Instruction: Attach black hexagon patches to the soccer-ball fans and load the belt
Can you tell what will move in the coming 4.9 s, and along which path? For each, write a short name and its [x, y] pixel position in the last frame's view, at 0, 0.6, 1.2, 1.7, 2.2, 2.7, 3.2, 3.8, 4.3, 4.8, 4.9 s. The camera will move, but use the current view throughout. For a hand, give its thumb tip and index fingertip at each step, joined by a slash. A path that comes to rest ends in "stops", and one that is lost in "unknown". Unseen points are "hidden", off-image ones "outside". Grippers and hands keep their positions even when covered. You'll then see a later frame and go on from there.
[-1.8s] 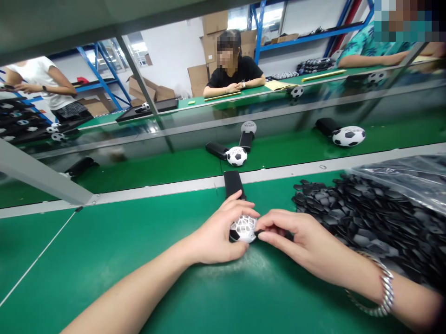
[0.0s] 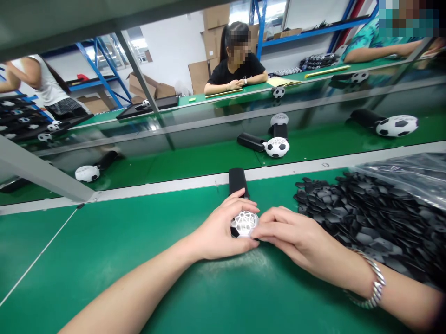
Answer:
black hexagon patch: [253, 235] [267, 239] [288, 237] [282, 230] [278, 223] [259, 235] [253, 233] stops
right hand: [268, 234]/[255, 241] [289, 250]/[264, 246] [295, 238]/[287, 241] unknown

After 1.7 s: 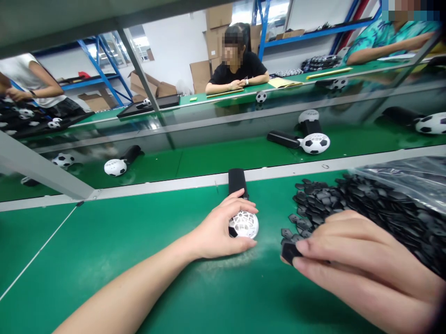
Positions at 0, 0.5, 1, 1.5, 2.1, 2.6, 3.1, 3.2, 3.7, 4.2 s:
black hexagon patch: [281, 230] [277, 224] [257, 235] [252, 233] [251, 233] [250, 233] [250, 234] [250, 231] [236, 228] [235, 226]
black hexagon patch: hidden hidden hidden hidden hidden hidden [290, 247] [292, 246] [267, 231] [269, 255]
left hand: [256, 248]/[260, 215] [255, 247]/[261, 215] [254, 246]/[261, 216] [253, 244]/[261, 218] [257, 243]/[264, 221] [258, 247]/[262, 220] [257, 248]/[260, 219] [258, 248]/[257, 216] [246, 240]/[255, 211] [243, 236]/[255, 209]

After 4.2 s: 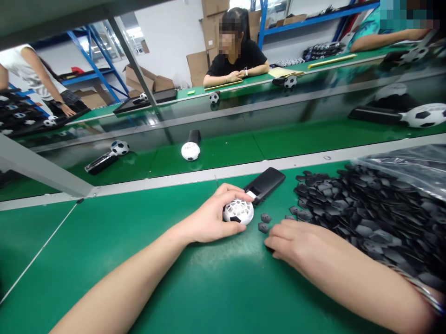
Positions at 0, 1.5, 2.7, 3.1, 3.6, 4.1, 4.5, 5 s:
soccer-ball fan with black handle: [240, 211] [247, 213] [200, 147] stops
soccer-ball fan with black handle: [191, 148] [191, 148] [245, 134] [234, 181] [241, 235] [238, 221] [245, 215] [248, 216]
black hexagon patch: [269, 247] [252, 225] hidden hidden hidden hidden hidden hidden
black hexagon patch: hidden hidden hidden [264, 216] [268, 207] [264, 213] [248, 230] [249, 231]
left hand: [244, 229]/[255, 202] [249, 231]/[258, 211] [250, 145]/[239, 129] [250, 188]/[233, 161] [239, 265]/[247, 207] [235, 234]/[245, 196] [257, 237]/[257, 198] [256, 237]/[253, 198]
right hand: [282, 249]/[276, 260] [255, 219]/[260, 227] [267, 231]/[262, 235] [274, 216]/[263, 221] [268, 204]/[269, 209] [268, 212]/[267, 217] [255, 227]/[257, 233] [255, 227]/[259, 212]

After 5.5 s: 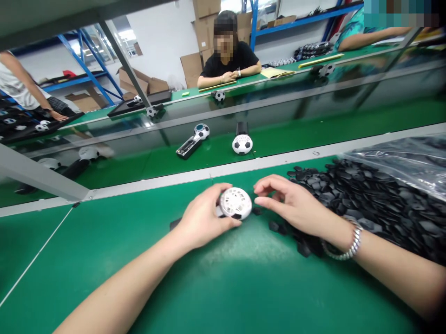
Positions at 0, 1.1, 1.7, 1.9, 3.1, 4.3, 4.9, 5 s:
black hexagon patch: [236, 216] [227, 216] [226, 215] [225, 218] hidden hidden hidden hidden
black hexagon patch: [256, 211] [248, 220] [246, 217] [245, 222] hidden hidden hidden hidden
black hexagon patch: hidden hidden hidden [273, 224] [247, 216] [231, 217] [225, 214] [226, 214]
left hand: [238, 222]/[234, 188] [251, 227]/[246, 192] [249, 227]/[248, 195] [248, 238]/[253, 197] [251, 226]/[255, 194] [237, 230]/[247, 196] [242, 228]/[247, 196] [240, 228]/[247, 196]
right hand: [255, 205]/[254, 201] [251, 217]/[253, 224] [250, 217]/[259, 214] [275, 228]/[274, 225] [249, 212]/[253, 218] [263, 204]/[264, 208] [260, 211]/[249, 208] [259, 213]/[255, 214]

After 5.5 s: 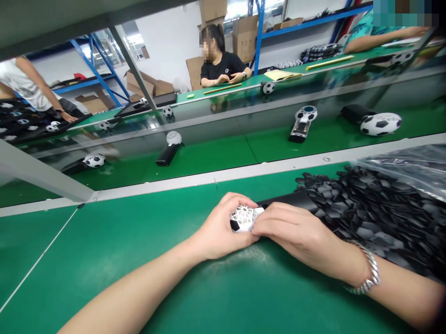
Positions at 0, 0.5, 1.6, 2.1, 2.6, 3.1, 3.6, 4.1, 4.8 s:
soccer-ball fan with black handle: [245, 218] [243, 218] [234, 147] stops
soccer-ball fan with black handle: [172, 142] [172, 142] [198, 136] [235, 197] [248, 207] [252, 211] [254, 211] [254, 213] [250, 214]
black hexagon patch: hidden hidden hidden hidden [269, 212] [253, 225] [257, 222] [253, 226] [239, 222]
black hexagon patch: hidden hidden hidden hidden hidden hidden hidden [278, 226] [258, 227]
left hand: [260, 239]/[259, 211] [253, 241]/[258, 210] [200, 143]/[195, 140] [209, 235]/[212, 203] [243, 222]/[248, 184] [266, 240]/[254, 188] [262, 226]/[261, 193] [248, 232]/[257, 196] [261, 246]/[260, 194]

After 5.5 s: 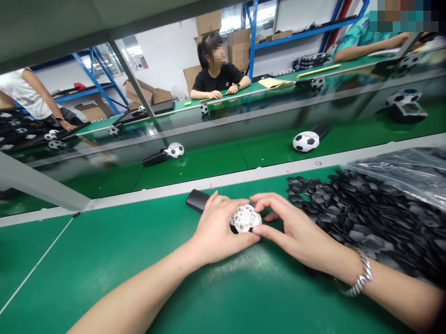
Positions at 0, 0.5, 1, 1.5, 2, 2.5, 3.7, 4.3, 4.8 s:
black hexagon patch: [252, 229] [247, 239] [236, 232] [233, 230] [232, 226] [233, 227] [234, 230] [231, 227] [223, 213]
black hexagon patch: hidden [282, 195] [266, 219] [265, 217] [263, 220] [258, 224] [249, 229] [248, 228] [232, 225]
left hand: [260, 238]/[253, 205] [255, 251]/[258, 207] [245, 247]/[261, 213] [248, 241]/[257, 214] [244, 238]/[255, 211] [245, 238]/[255, 211] [250, 237]/[259, 215] [257, 238]/[255, 214] [244, 236]/[248, 202]
right hand: [256, 226]/[254, 217] [288, 201]/[284, 198] [270, 220]/[273, 229] [277, 208]/[269, 207] [268, 223]/[264, 225] [265, 223]/[255, 226] [252, 223]/[257, 229] [261, 234]/[264, 231] [271, 236]/[267, 238]

